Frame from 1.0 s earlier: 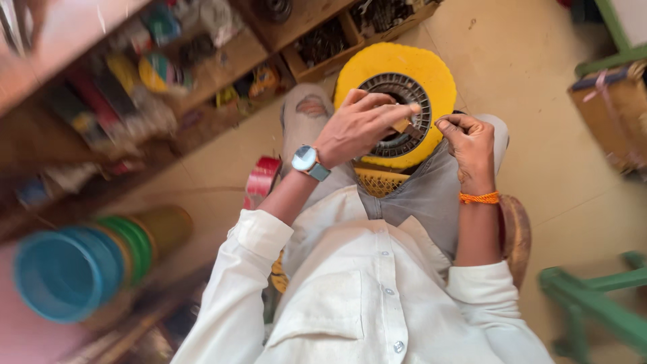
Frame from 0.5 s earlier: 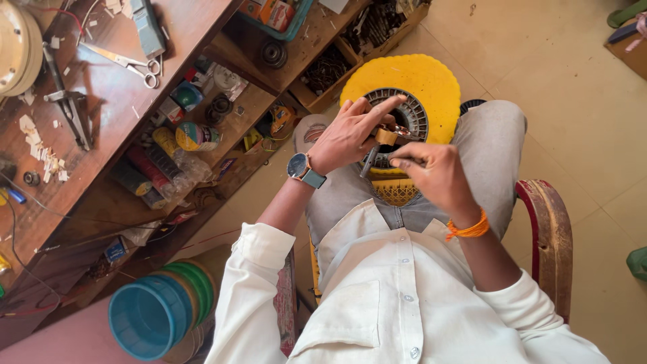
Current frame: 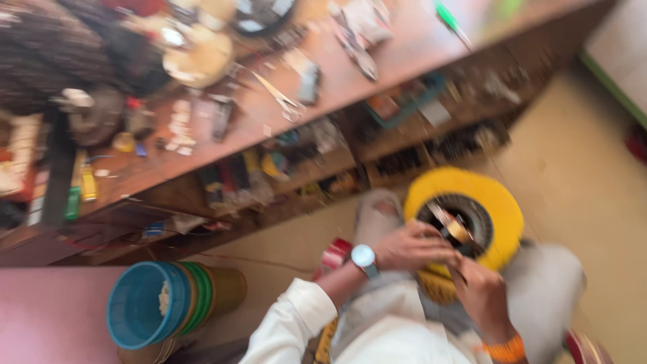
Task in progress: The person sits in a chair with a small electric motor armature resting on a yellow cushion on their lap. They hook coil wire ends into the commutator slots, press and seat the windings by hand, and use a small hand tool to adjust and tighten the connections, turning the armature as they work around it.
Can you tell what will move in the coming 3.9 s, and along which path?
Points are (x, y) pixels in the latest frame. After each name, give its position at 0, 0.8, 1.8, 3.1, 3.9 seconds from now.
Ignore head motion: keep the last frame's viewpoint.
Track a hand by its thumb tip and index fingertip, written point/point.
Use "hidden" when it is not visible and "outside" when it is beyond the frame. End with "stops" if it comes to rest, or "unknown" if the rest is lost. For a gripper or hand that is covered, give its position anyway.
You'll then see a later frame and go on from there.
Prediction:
motor armature with copper windings and shaft: (455, 230) (460, 241) (456, 239) (459, 220) (461, 217)
left hand: (436, 256)/(459, 250) (455, 240)/(441, 228) (444, 244)/(482, 215) (443, 197)/(448, 182) (340, 148)/(341, 118)
right hand: (449, 262)/(456, 263) (474, 233)/(476, 230) (451, 260)/(452, 255) (441, 241)/(444, 232) (441, 237)/(442, 227)

